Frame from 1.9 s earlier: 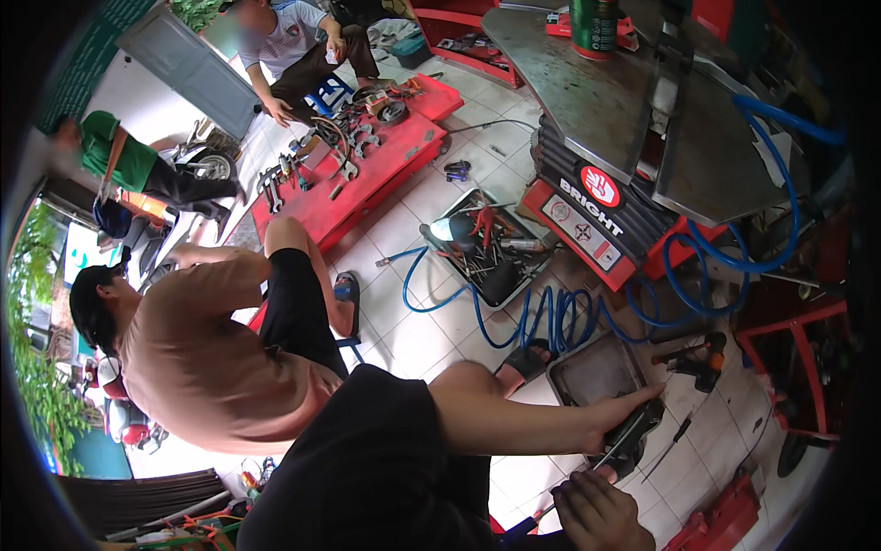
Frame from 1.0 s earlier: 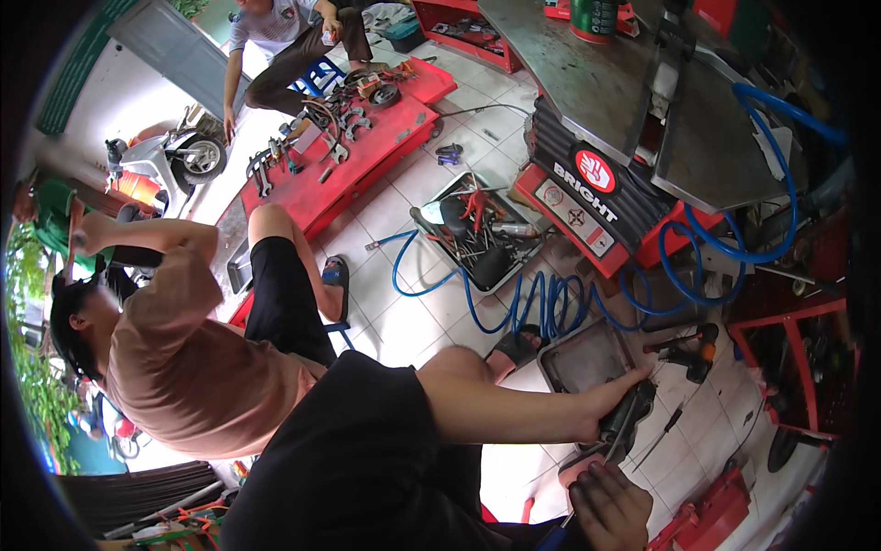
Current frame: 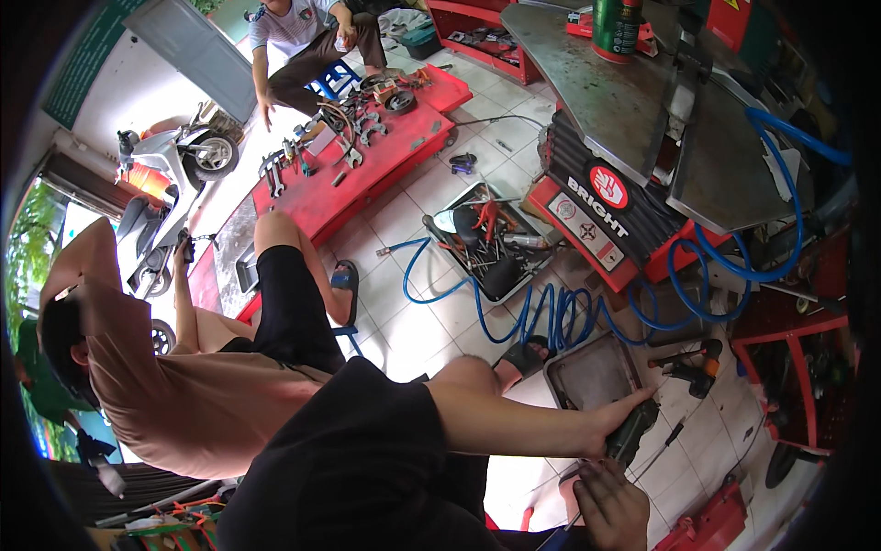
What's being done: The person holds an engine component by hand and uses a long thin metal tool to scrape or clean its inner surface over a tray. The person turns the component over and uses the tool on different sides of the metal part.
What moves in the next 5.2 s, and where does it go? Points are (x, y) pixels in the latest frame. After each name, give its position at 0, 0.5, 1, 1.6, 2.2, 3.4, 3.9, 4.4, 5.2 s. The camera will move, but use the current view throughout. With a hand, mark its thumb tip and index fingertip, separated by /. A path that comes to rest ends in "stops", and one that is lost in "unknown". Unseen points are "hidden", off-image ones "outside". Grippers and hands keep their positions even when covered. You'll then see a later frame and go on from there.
dark cylindrical starter motor: (632, 431) (629, 433) (630, 433) (629, 431) (631, 440) (622, 410) (614, 366) (610, 337) (601, 291)
long blue-handled screwdriver: (581, 510) (579, 509) (581, 510) (585, 505) (581, 521) (571, 489) (600, 462) (659, 442) (620, 380)
left hand: (651, 384)/(644, 423) (649, 385)/(644, 423) (648, 390)/(645, 425) (650, 385)/(644, 422) (651, 391)/(648, 423) (634, 362)/(641, 398) (622, 321)/(631, 350) (605, 251)/(621, 275) (603, 251)/(615, 271)
right hand: (585, 502)/(583, 485) (598, 501)/(593, 489) (590, 503)/(590, 487) (601, 496)/(593, 487) (581, 509)/(580, 494) outside/(539, 538) outside/(569, 545) (656, 434)/(672, 415) (619, 423)/(625, 411)

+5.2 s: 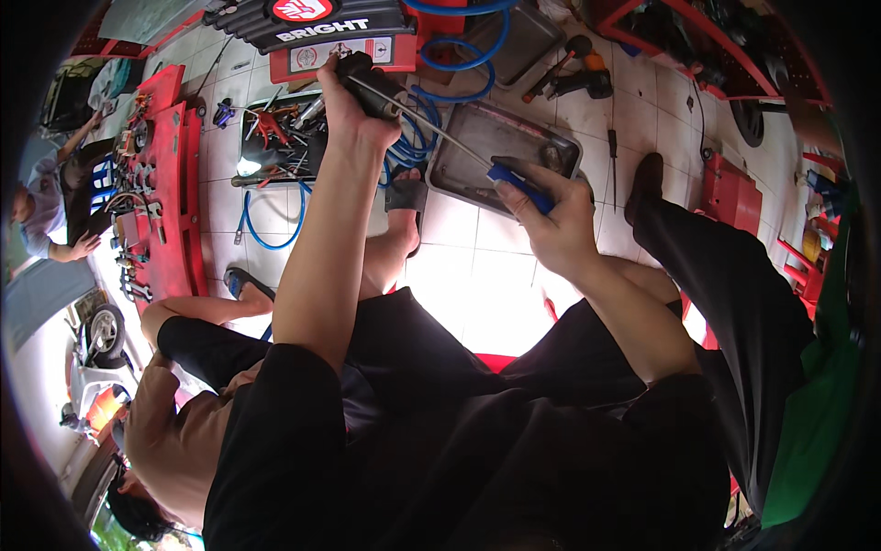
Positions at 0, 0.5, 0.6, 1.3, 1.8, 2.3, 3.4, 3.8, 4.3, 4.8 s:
dark cylindrical starter motor: (369, 85) (367, 86) (372, 86) (407, 87) (377, 89) (367, 94) (453, 109) (491, 125) (488, 128) (499, 131)
long blue-handled screwdriver: (458, 145) (456, 145) (463, 146) (587, 140) (508, 181) (459, 184) (630, 119) (610, 85) (615, 97) (601, 100)
left hand: (335, 55)/(362, 58) (332, 54)/(360, 53) (336, 52)/(363, 49) (367, 58)/(393, 54) (346, 59)/(377, 54) (333, 63)/(371, 62) (385, 61)/(466, 57) (457, 63)/(512, 79) (450, 70)/(512, 84) (455, 89)/(508, 86)
right hand: (502, 188)/(502, 169) (500, 186)/(499, 171) (506, 181)/(503, 169) (554, 168)/(551, 169) (486, 193)/(503, 193) (448, 178)/(459, 178) (536, 123)/(541, 109) (527, 120)/(532, 108) (526, 120)/(528, 113) (527, 117)/(522, 110)

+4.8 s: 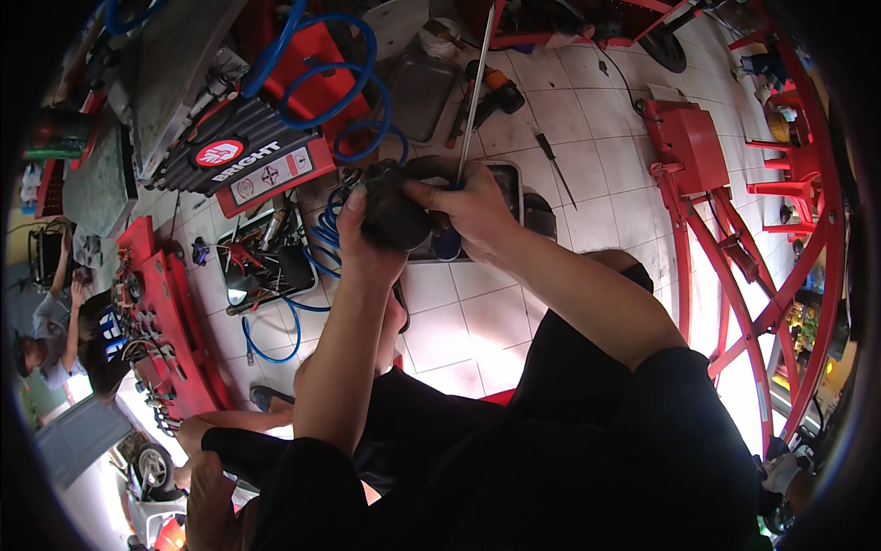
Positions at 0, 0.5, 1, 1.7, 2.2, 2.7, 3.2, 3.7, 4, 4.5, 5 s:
dark cylindrical starter motor: (392, 209) (383, 214) (390, 210) (385, 214) (380, 213) (415, 203) (417, 203) (417, 196) (433, 196) (404, 200) (427, 196)
long blue-handled screwdriver: (468, 134) (479, 132) (451, 122) (442, 127) (434, 125) (470, 122) (477, 124) (470, 119) (494, 123) (458, 132) (480, 129)
left hand: (339, 194)/(389, 163) (328, 205)/(377, 167) (338, 201)/(382, 165) (331, 203)/(378, 171) (340, 197)/(383, 167) (372, 182)/(404, 160) (370, 176)/(409, 156) (365, 174)/(410, 151) (381, 169)/(419, 147) (338, 180)/(386, 151) (374, 173)/(418, 147)
right hand: (407, 188)/(406, 180) (403, 194)/(409, 176) (401, 195)/(403, 182) (400, 190)/(399, 178) (404, 186)/(404, 174) (424, 173)/(422, 170) (428, 166)/(426, 163) (420, 171)/(422, 164) (437, 167)/(441, 158) (410, 168)/(415, 161) (434, 164)/(435, 161)

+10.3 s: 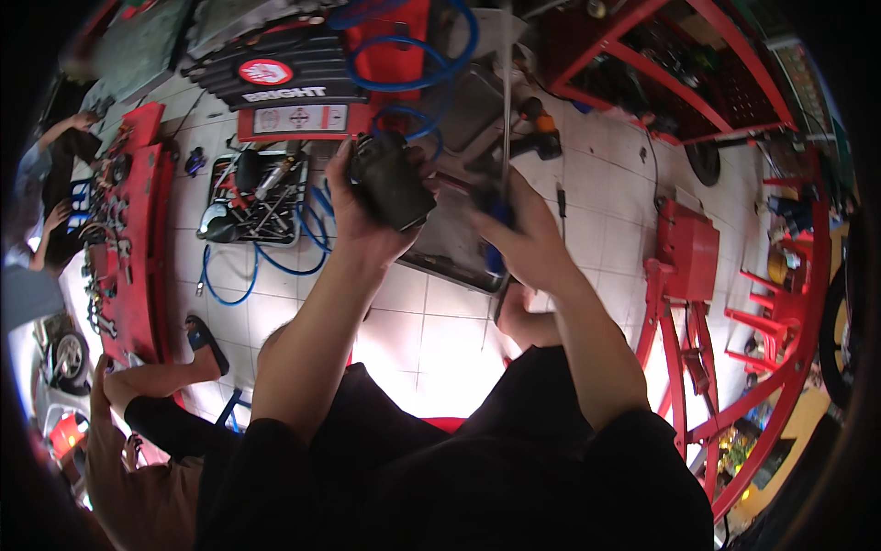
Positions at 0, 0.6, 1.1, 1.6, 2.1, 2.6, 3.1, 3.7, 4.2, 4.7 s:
dark cylindrical starter motor: (390, 180) (329, 163) (326, 163) (331, 164) (347, 167) (357, 171) (370, 175) (380, 180) (391, 185) (376, 177)
long blue-handled screwdriver: (504, 158) (438, 215) (437, 215) (442, 218) (444, 230) (448, 235) (454, 239) (463, 239) (462, 230) (460, 230)
left hand: (340, 144)/(400, 138) (276, 138)/(326, 123) (272, 139)/(323, 121) (276, 139)/(326, 122) (299, 137)/(346, 124) (311, 137)/(361, 127) (325, 140)/(376, 133) (337, 140)/(389, 134) (353, 144)/(402, 144) (339, 137)/(389, 137)
right hand: (475, 209)/(476, 175) (465, 248)/(471, 251) (464, 246)/(468, 248) (456, 244)/(468, 228) (448, 250)/(448, 217) (445, 243)/(443, 215) (447, 242)/(446, 206) (450, 231)/(451, 205) (462, 206)/(451, 204) (484, 179)/(458, 205)

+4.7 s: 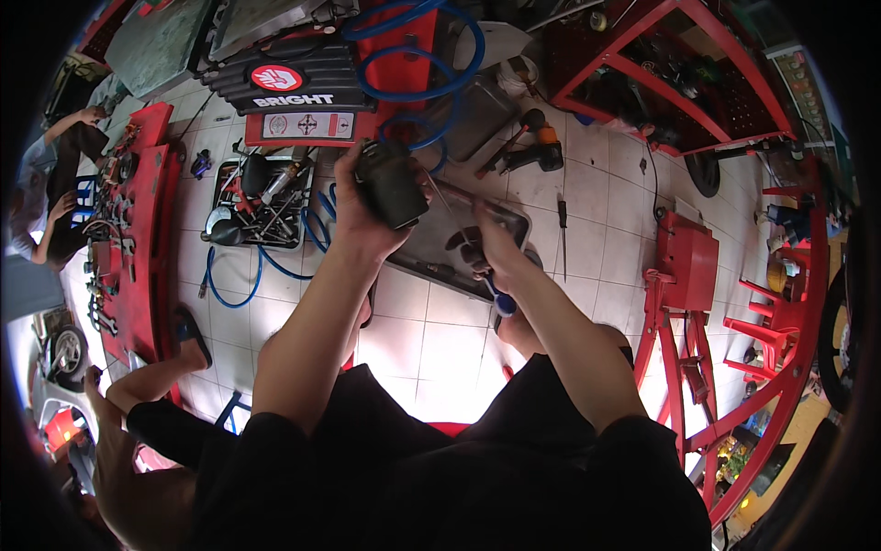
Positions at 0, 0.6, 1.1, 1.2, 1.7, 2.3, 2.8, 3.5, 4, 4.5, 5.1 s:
dark cylindrical starter motor: (390, 183) (375, 177) (377, 176) (377, 175) (379, 176) (376, 177) (343, 167) stops
long blue-handled screwdriver: (467, 238) (456, 213) (455, 216) (457, 217) (456, 216) (453, 240) (447, 222) (443, 212) (444, 212) (444, 210) (435, 234)
left hand: (355, 143)/(403, 145) (333, 139)/(380, 139) (333, 140)/(380, 137) (334, 140)/(379, 136) (337, 138)/(380, 135) (332, 143)/(379, 136) (298, 140)/(344, 127) (292, 140)/(337, 121) (290, 141)/(342, 121) (293, 140)/(343, 122) (296, 143)/(346, 127)
right hand: (491, 189)/(466, 214) (458, 221)/(457, 226) (457, 223)/(457, 228) (456, 224)/(457, 228) (456, 223)/(457, 228) (439, 245)/(440, 244) (454, 249)/(457, 241) (458, 238)/(457, 229) (458, 236)/(458, 229) (459, 237)/(459, 225) (455, 255)/(443, 256)

